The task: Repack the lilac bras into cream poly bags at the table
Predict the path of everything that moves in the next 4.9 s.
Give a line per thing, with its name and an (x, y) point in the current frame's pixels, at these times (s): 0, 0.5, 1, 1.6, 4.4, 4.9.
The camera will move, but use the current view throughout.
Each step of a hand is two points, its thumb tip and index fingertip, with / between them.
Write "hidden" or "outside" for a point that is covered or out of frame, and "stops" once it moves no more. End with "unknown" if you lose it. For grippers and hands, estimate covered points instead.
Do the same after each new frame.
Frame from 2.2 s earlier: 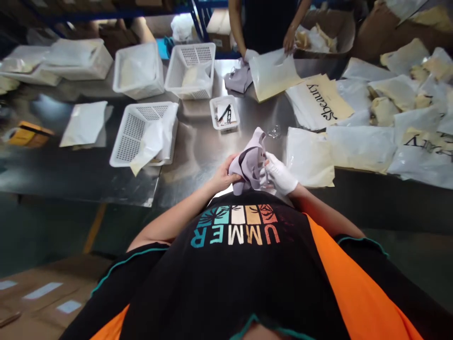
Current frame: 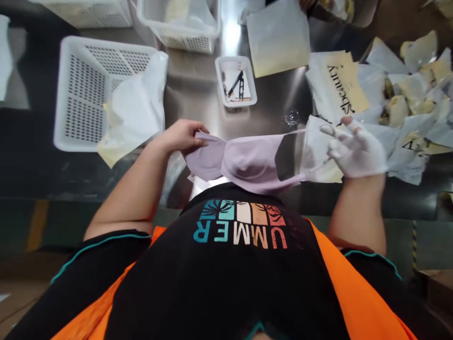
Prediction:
lilac bra: (237, 159) (227, 146) (222, 148) (215, 132) (245, 150) (242, 153)
left hand: (205, 144)/(205, 135) (211, 166)/(212, 170) (208, 147)/(207, 151) (178, 142)/(178, 143) (185, 143)/(181, 143) (180, 138)/(175, 115)
right hand: (338, 128)/(335, 124) (263, 166)/(267, 171) (243, 149)/(246, 147) (258, 125)/(266, 144) unknown

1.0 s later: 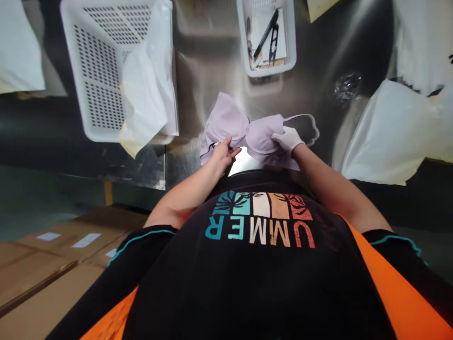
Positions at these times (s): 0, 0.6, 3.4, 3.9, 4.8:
lilac bra: (246, 134) (234, 128) (275, 140) (269, 150) (273, 155)
left hand: (230, 133)/(230, 136) (194, 135)/(196, 134) (205, 130)/(202, 130) (193, 135)/(188, 102) (224, 141)/(206, 141)
right hand: (271, 135)/(275, 132) (300, 116)/(306, 139) unknown

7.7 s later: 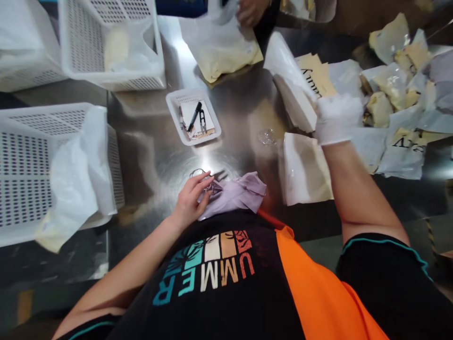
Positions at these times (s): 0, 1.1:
lilac bra: (235, 194) (230, 240)
cream poly bag with logo: (292, 81) (161, 241)
left hand: (212, 191)/(215, 179) (144, 245)/(135, 229)
right hand: (315, 102)/(311, 112) (191, 189)/(190, 169)

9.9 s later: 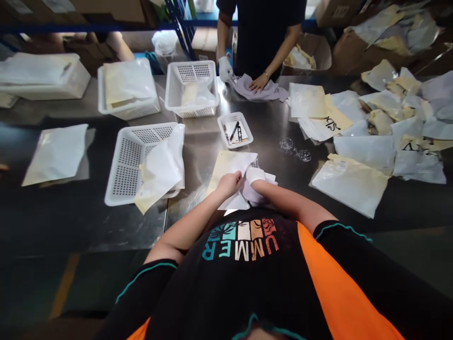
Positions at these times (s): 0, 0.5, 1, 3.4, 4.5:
lilac bra: hidden hidden (239, 179) (251, 200) (258, 217)
cream poly bag with logo: (230, 175) (220, 175) (222, 170) (247, 201) (253, 227)
left hand: (240, 180)/(240, 181) (234, 183)/(232, 184) (229, 175)/(223, 181) (222, 215)/(219, 208) (236, 235)/(233, 237)

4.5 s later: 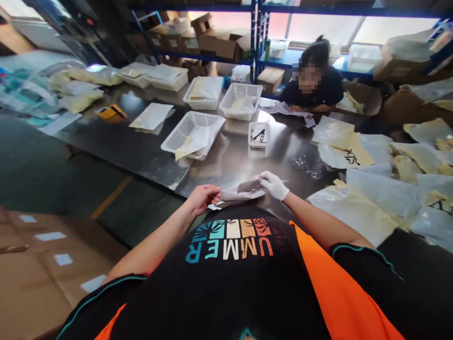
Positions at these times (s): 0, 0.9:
left hand: (223, 190)/(220, 191) (251, 188)/(253, 187)
right hand: (256, 179)/(257, 181) (252, 187)/(249, 185)

